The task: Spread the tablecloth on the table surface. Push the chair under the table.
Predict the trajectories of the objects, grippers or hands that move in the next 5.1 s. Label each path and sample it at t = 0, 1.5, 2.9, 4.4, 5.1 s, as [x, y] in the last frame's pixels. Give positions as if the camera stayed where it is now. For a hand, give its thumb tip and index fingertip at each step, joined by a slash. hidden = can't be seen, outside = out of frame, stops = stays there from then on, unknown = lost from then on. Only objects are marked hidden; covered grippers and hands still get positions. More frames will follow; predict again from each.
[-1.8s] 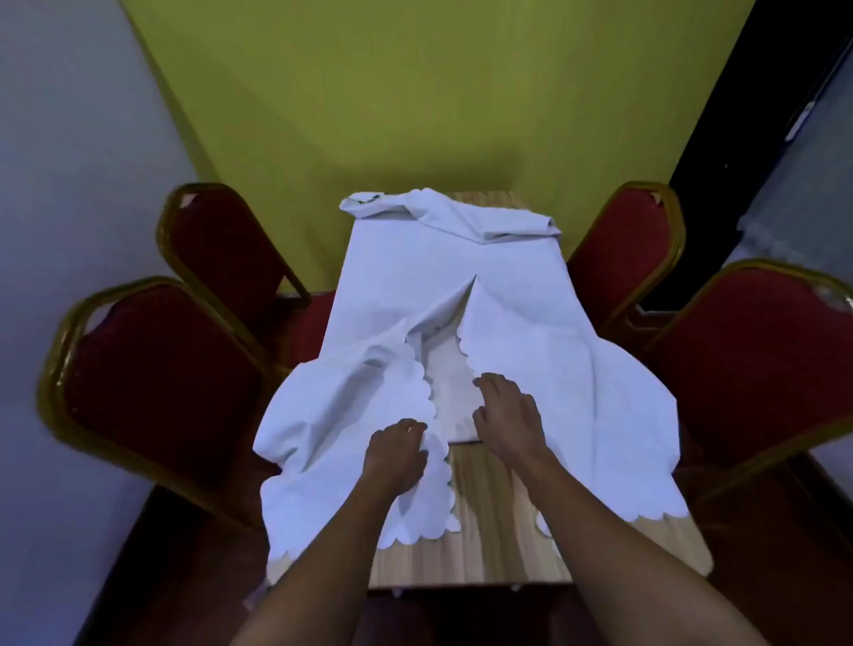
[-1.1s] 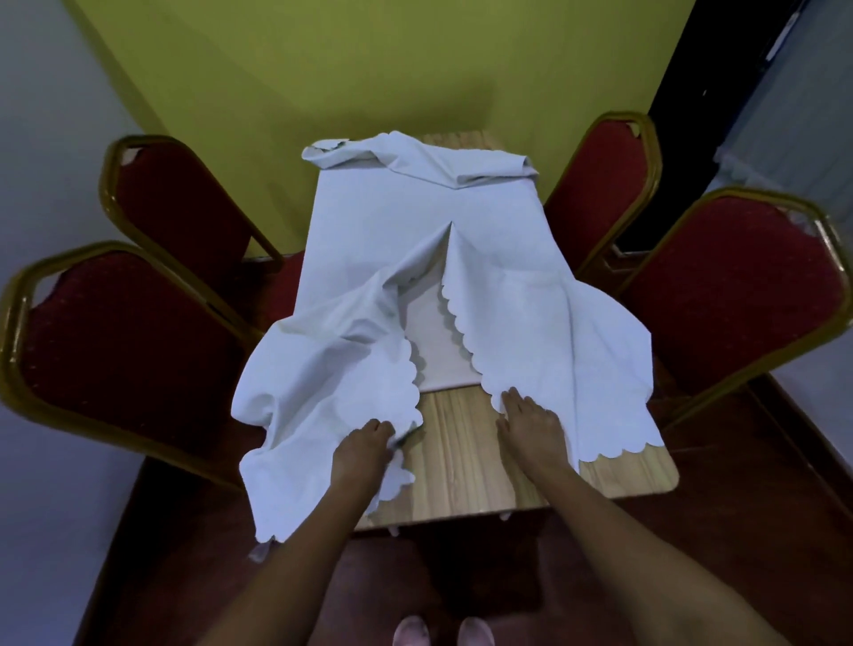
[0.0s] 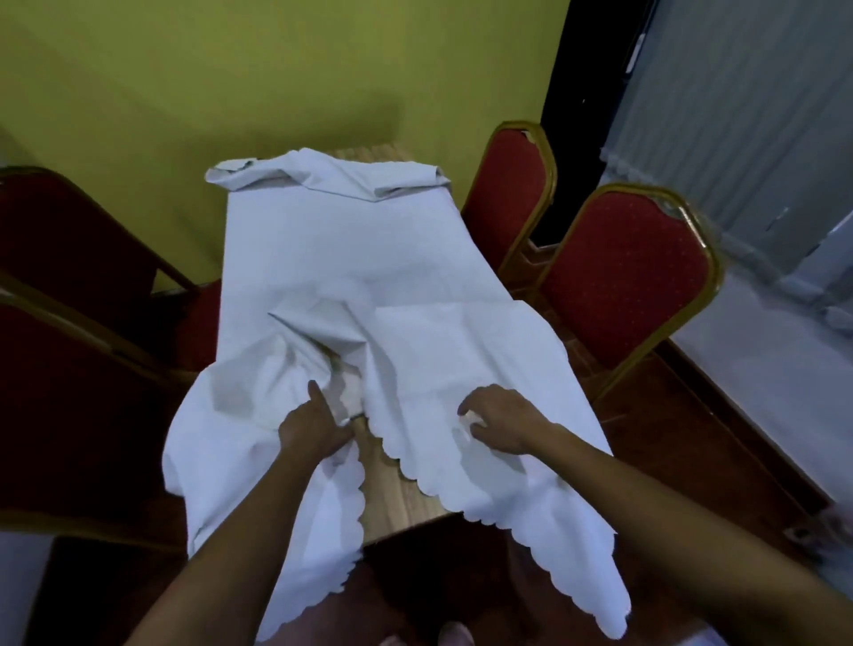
white scalloped tablecloth: [357, 300] [357, 315] [359, 314] [360, 257] [360, 257]
left hand: [354, 423]/[308, 382] [383, 455]/[352, 431] [366, 487]/[340, 441] [731, 258]/[720, 236] [778, 179]/[769, 155]
right hand: [473, 422]/[461, 409] [472, 540]/[430, 533] [480, 464]/[498, 420] [774, 259]/[789, 226] [801, 182]/[806, 142]

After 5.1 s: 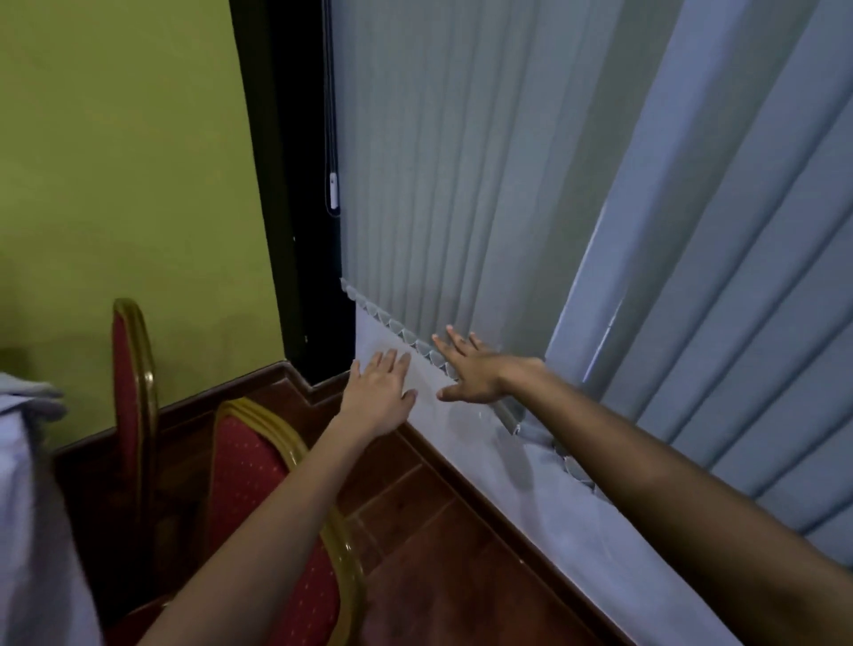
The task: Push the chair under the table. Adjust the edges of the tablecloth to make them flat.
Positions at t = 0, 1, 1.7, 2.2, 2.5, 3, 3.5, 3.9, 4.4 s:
white scalloped tablecloth: [29, 533] [29, 533] [29, 533] [29, 533] [29, 533] outside outside outside outside
left hand: [415, 386]/[404, 348] [273, 296]/[242, 283] [177, 237]/[149, 223] [89, 255]/[49, 250] [34, 308]/[3, 323] outside outside outside outside
right hand: [437, 393]/[435, 332] [310, 303]/[296, 278] [191, 237]/[177, 219] [106, 235]/[80, 222] [67, 264]/[32, 258] outside outside outside outside

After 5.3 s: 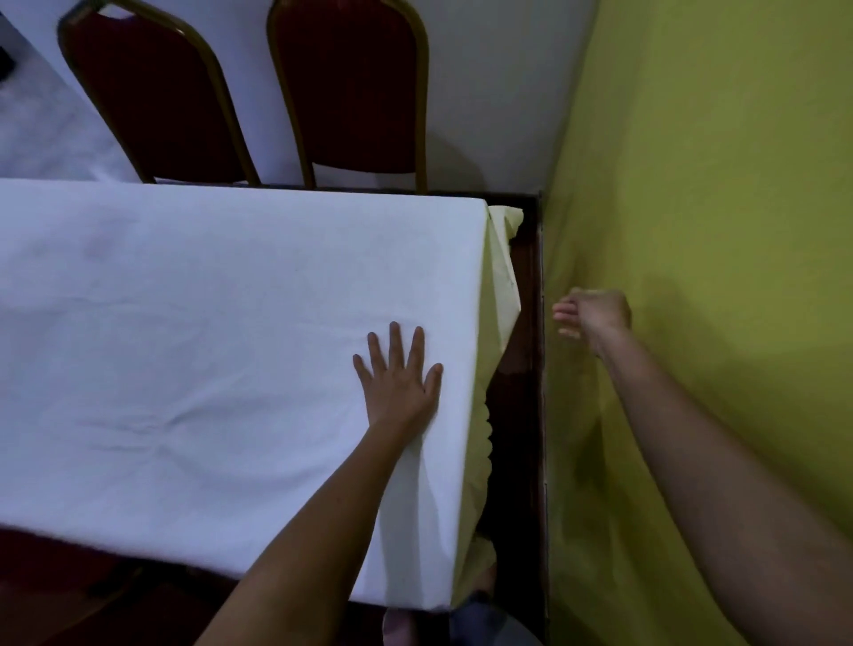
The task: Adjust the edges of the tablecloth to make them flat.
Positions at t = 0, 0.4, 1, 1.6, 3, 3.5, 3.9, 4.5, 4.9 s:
white scalloped tablecloth: [167, 353] [194, 346] [214, 317] [239, 328] [68, 442] [92, 479] [192, 334] [192, 334] [217, 343]
left hand: [435, 364]/[415, 326] [435, 360]/[421, 322] [431, 283]/[411, 255] [437, 279]/[418, 250] [377, 544]/[374, 482] [390, 551]/[381, 489] [373, 553]/[372, 494] [425, 388]/[416, 343] [473, 240]/[466, 215]
right hand: [574, 295]/[559, 304] [465, 284]/[479, 291] [528, 238]/[537, 237] [514, 216]/[508, 216] [430, 595]/[442, 568] [467, 644]/outside [451, 562]/[465, 512] [460, 353]/[478, 322] [491, 260]/[484, 258]

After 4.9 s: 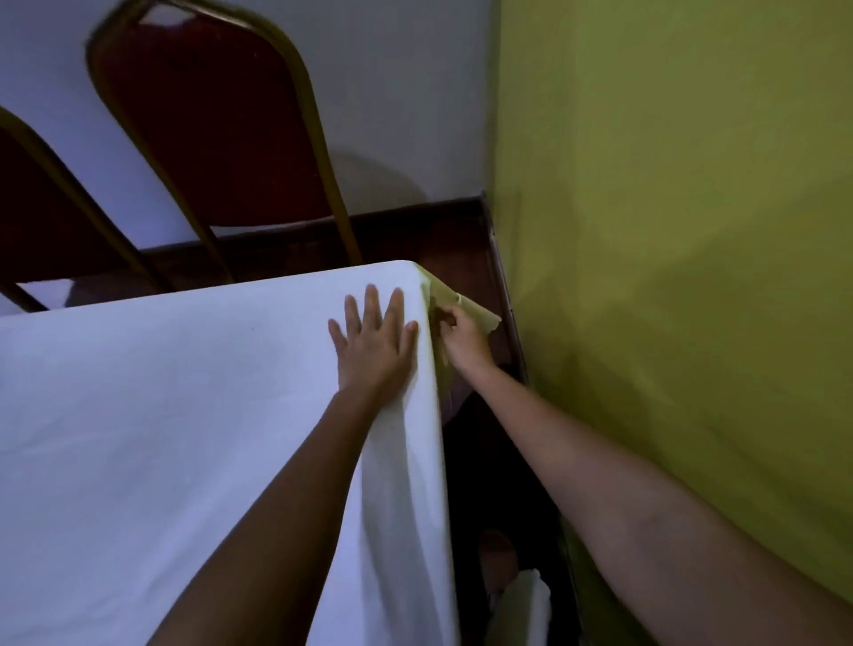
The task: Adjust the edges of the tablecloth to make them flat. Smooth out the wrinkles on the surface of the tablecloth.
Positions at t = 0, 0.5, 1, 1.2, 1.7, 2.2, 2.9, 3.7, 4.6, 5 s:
white scalloped tablecloth: [133, 480] [138, 477] [124, 488] [112, 496] [63, 541] outside stops
left hand: [411, 322]/[396, 286] [409, 249]/[408, 264] [409, 250]/[412, 268] [416, 248]/[418, 236] [378, 433]/[356, 385] outside/[317, 614] outside unknown
right hand: [443, 325]/[434, 320] [462, 308]/[447, 289] [515, 345]/[514, 342] [450, 321]/[437, 289] [427, 271]/[433, 258] [404, 569]/[423, 497] outside unknown

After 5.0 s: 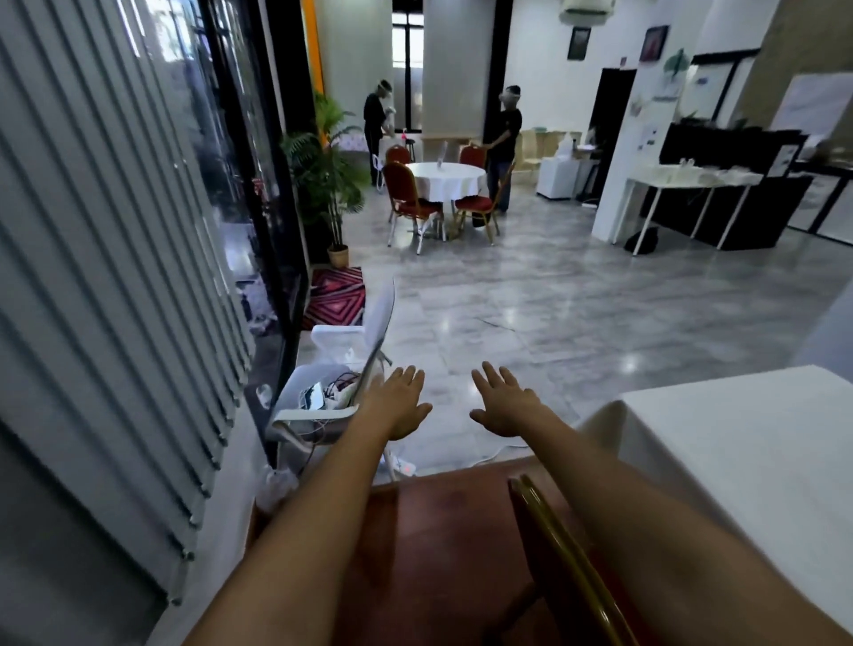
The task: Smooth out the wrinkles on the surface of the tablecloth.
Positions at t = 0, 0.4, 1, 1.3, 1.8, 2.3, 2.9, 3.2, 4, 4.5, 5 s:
white scalloped tablecloth: [760, 473] [760, 473] [760, 473] [760, 473] [760, 473] [760, 473] [760, 473] [760, 473] outside outside outside
left hand: [428, 401]/[418, 366] [469, 337]/[471, 317] [593, 349]/[610, 342] [623, 338]/[642, 336] [702, 340]/[720, 348] [766, 376]/[793, 382] [799, 406]/[845, 423] [791, 401]/[829, 418] [832, 386]/[845, 386] outside [797, 384]/[834, 394]
right hand: [474, 411]/[477, 368] [515, 365]/[535, 343] [648, 387]/[679, 389] [655, 380]/[686, 384] [706, 426]/[744, 449] [735, 439]/[753, 464] [734, 433]/[746, 462] [689, 424]/[654, 432] [645, 402]/[640, 417] [655, 389]/[654, 394] [635, 401]/[622, 409]

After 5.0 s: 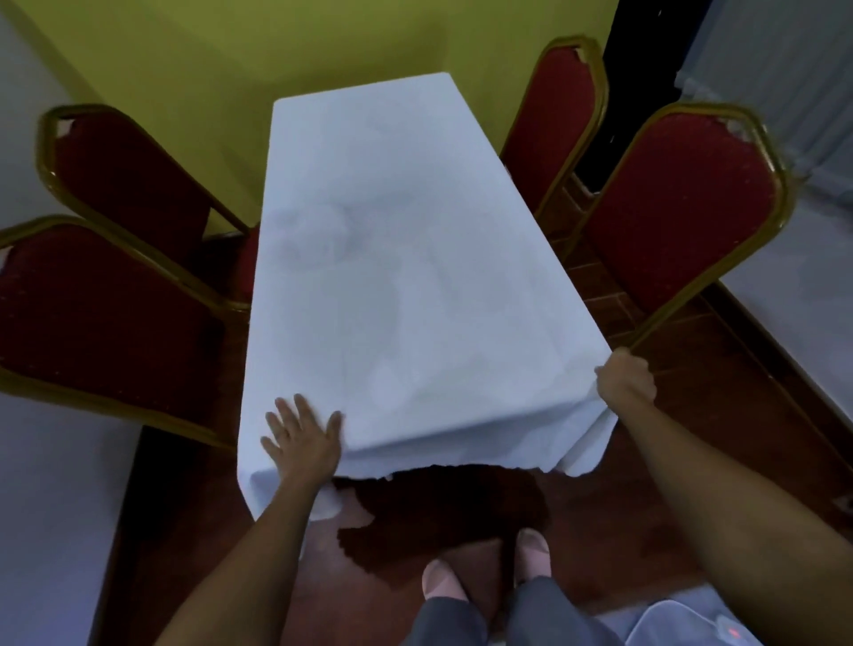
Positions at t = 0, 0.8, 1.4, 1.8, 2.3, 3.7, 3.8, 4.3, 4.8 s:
left hand: [332, 413]/[291, 400] [423, 401]/[397, 369] [422, 407]/[394, 373] [411, 394]/[378, 363] [393, 403]/[358, 373] [410, 411]/[378, 377] [409, 411]/[378, 376] [398, 378]/[368, 360] [394, 321]/[381, 302]
right hand: [603, 367]/[618, 363] [643, 388]/[652, 388] [514, 384]/[522, 349] [475, 379]/[477, 341] [430, 393]/[436, 353] [450, 405]/[456, 355] [450, 407]/[455, 355] [439, 374]/[455, 350] [460, 324]/[461, 333]

